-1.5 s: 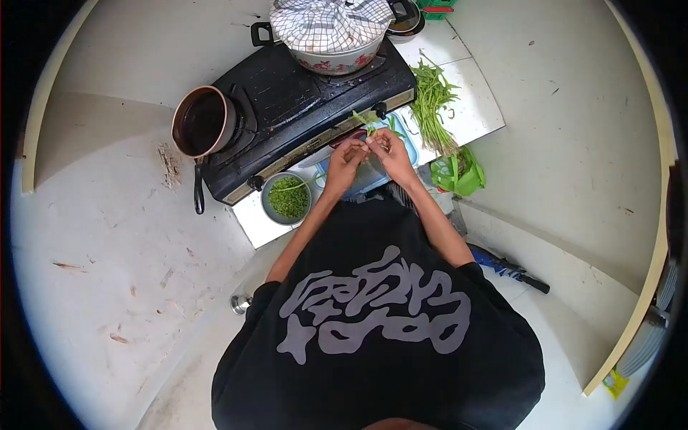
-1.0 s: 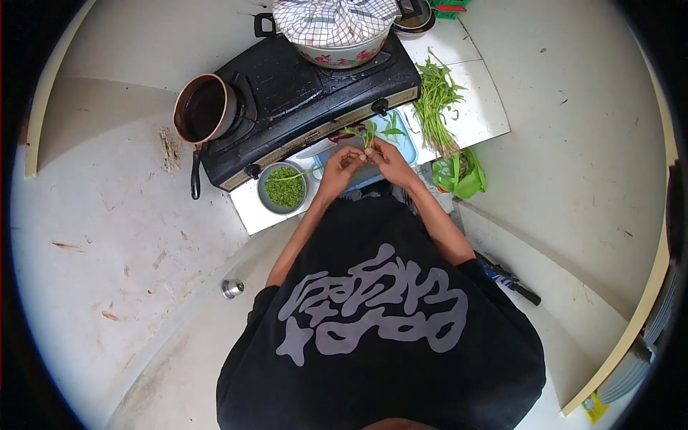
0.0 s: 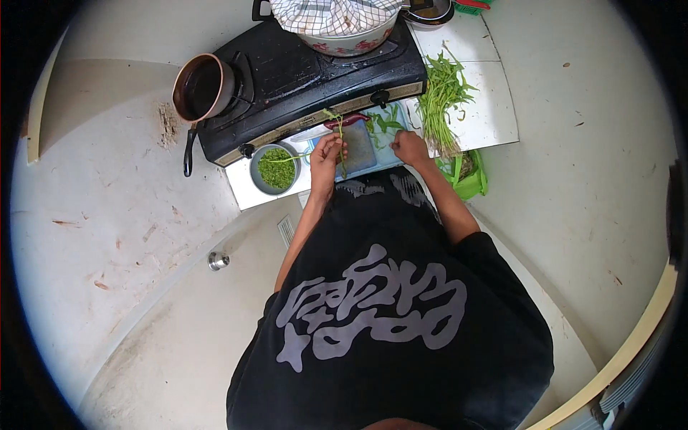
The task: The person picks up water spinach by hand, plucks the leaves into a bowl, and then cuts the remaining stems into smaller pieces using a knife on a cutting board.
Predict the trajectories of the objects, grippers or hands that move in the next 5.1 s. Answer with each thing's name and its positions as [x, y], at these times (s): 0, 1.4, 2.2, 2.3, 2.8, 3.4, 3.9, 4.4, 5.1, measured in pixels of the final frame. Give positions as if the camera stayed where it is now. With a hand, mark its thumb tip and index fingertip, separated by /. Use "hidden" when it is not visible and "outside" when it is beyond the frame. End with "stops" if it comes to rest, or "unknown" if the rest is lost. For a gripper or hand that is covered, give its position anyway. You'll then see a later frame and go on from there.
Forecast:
water spinach stalk: [341, 141] [379, 124] [375, 126] [375, 127] [375, 131] [370, 131] [361, 131] [347, 127] [351, 126]
left hand: [339, 141]/[342, 137] [374, 128]/[381, 129] [369, 128]/[379, 129] [369, 130]/[378, 131] [370, 133]/[376, 135] [365, 131]/[372, 136] [359, 128]/[365, 131] [345, 129]/[349, 124] [349, 127]/[352, 124]
right hand: [392, 146]/[399, 144] [387, 126]/[382, 121] [379, 124]/[381, 124] [378, 125]/[382, 124] [379, 131]/[383, 127] [375, 129]/[377, 129] [390, 131]/[390, 132] [399, 133]/[401, 131] [377, 136]/[379, 129]

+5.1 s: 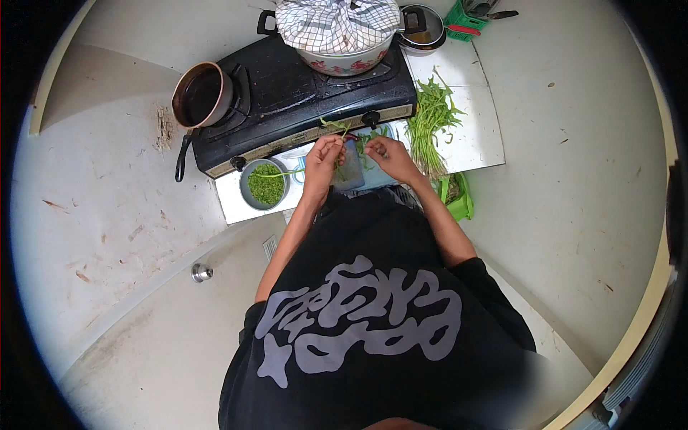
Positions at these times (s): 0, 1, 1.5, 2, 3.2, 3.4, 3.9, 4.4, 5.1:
water spinach stalk: [342, 142] [355, 154] [331, 145] [323, 164] [302, 180] [293, 178] [292, 178] [290, 175] hidden
left hand: [340, 143]/[343, 140] [358, 154]/[358, 149] [337, 144]/[339, 143] [304, 140]/[309, 137] [269, 186]/[271, 184] [262, 182]/[264, 180] [253, 178]/[255, 176] [285, 172]/[287, 168] [357, 170]/[359, 169]
right hand: [367, 154]/[368, 148] [369, 154]/[365, 148] [392, 164]/[397, 162] [376, 166]/[378, 160] [335, 171]/[334, 167] [327, 169]/[325, 165] [335, 172]/[331, 164] [365, 189]/[365, 182] [400, 221]/[398, 216]

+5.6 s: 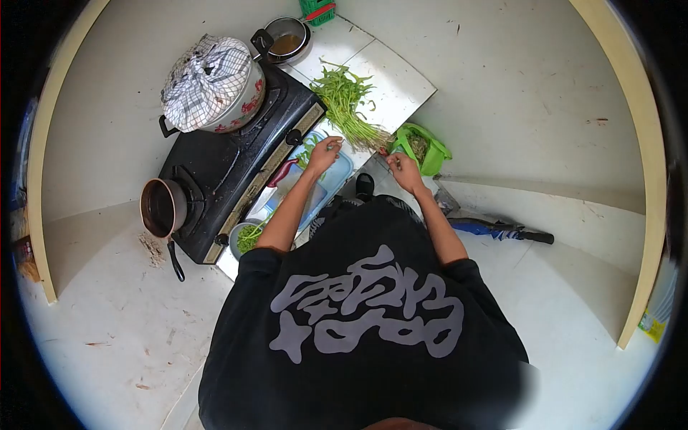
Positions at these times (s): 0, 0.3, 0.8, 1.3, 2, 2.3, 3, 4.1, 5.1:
left hand: [340, 146]/[342, 139] [350, 137]/[349, 130] [352, 133]/[347, 123] [348, 130]/[344, 124] [350, 128]/[337, 125] [351, 126]/[336, 122] [358, 116]/[355, 112] [363, 130]/[359, 120] [343, 109]/[345, 103]
right hand: [390, 162]/[389, 160] [386, 139]/[385, 138] [361, 131]/[366, 124] [367, 122]/[372, 119] [360, 134]/[364, 121] [356, 137]/[360, 116] [368, 123]/[369, 108] [356, 111]/[356, 106] [355, 110]/[354, 108]

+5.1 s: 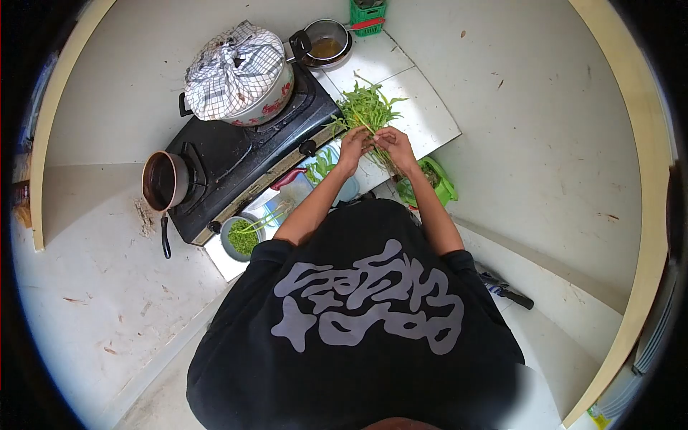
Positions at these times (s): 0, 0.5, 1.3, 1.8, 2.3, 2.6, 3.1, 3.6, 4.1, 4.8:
water spinach stalk: [371, 138] [371, 139] [342, 180] [321, 197] [283, 206] [252, 203] [249, 199] [271, 186] [281, 181] [273, 189]
left hand: [364, 133]/[368, 127] [365, 128]/[371, 122] [340, 188]/[346, 182] [321, 203]/[322, 198] [280, 206]/[283, 203] [250, 207]/[254, 202] [247, 207]/[252, 200] [274, 195]/[273, 192] [283, 190]/[283, 186] [273, 196]/[275, 192]
right hand: [375, 138]/[375, 136] [383, 153]/[386, 149] [349, 184]/[350, 174] [326, 200]/[330, 197] [308, 215]/[311, 213] [322, 194]/[325, 192] [311, 189]/[313, 180] [270, 191]/[273, 183] [281, 184]/[287, 181] [314, 185]/[321, 183]

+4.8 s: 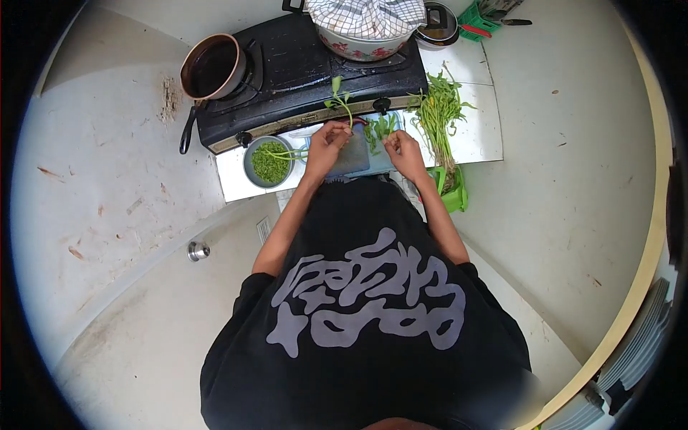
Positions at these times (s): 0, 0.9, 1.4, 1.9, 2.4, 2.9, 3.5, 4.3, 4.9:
water spinach stalk: [350, 127] [334, 126] [342, 128] [331, 130] [354, 127] [361, 130] [339, 129] [344, 128] [347, 126]
left hand: [347, 133]/[350, 131] [331, 129]/[335, 127] [338, 129]/[342, 129] [329, 132]/[333, 130] [349, 136]/[350, 131] [356, 136]/[359, 133] [338, 132]/[340, 127] [341, 132]/[347, 127] [344, 129]/[349, 124]
right hand: [386, 142]/[391, 143] [379, 143]/[382, 139] [372, 138]/[376, 136] [365, 127]/[365, 128] [359, 124]/[362, 126] [373, 131]/[378, 135] [377, 133]/[382, 132] [361, 121]/[356, 116] [373, 120]/[374, 116]

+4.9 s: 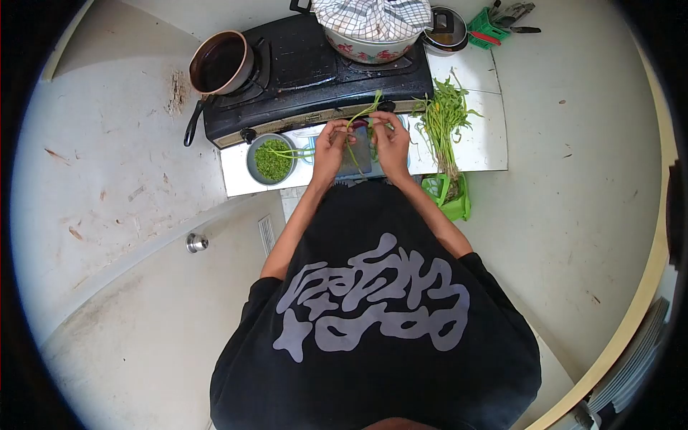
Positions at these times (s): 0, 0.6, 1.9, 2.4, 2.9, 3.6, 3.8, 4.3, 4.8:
water spinach stalk: [348, 127] [369, 126] [353, 132] [337, 139] [343, 133] [344, 128] [350, 126] [358, 128] [340, 132]
left hand: [345, 130]/[351, 125] [367, 130]/[370, 126] [352, 134]/[353, 130] [335, 141]/[336, 137] [341, 136]/[341, 133] [345, 130]/[344, 124] [353, 128]/[352, 125] [358, 130]/[358, 128] [340, 134]/[341, 132]
right hand: [374, 122]/[375, 118] [374, 120]/[374, 122] [387, 141]/[390, 139] [387, 143]/[391, 138] [354, 135]/[356, 132] [349, 125]/[353, 121] [354, 123]/[358, 122] [374, 141]/[379, 139] [392, 161]/[399, 162]

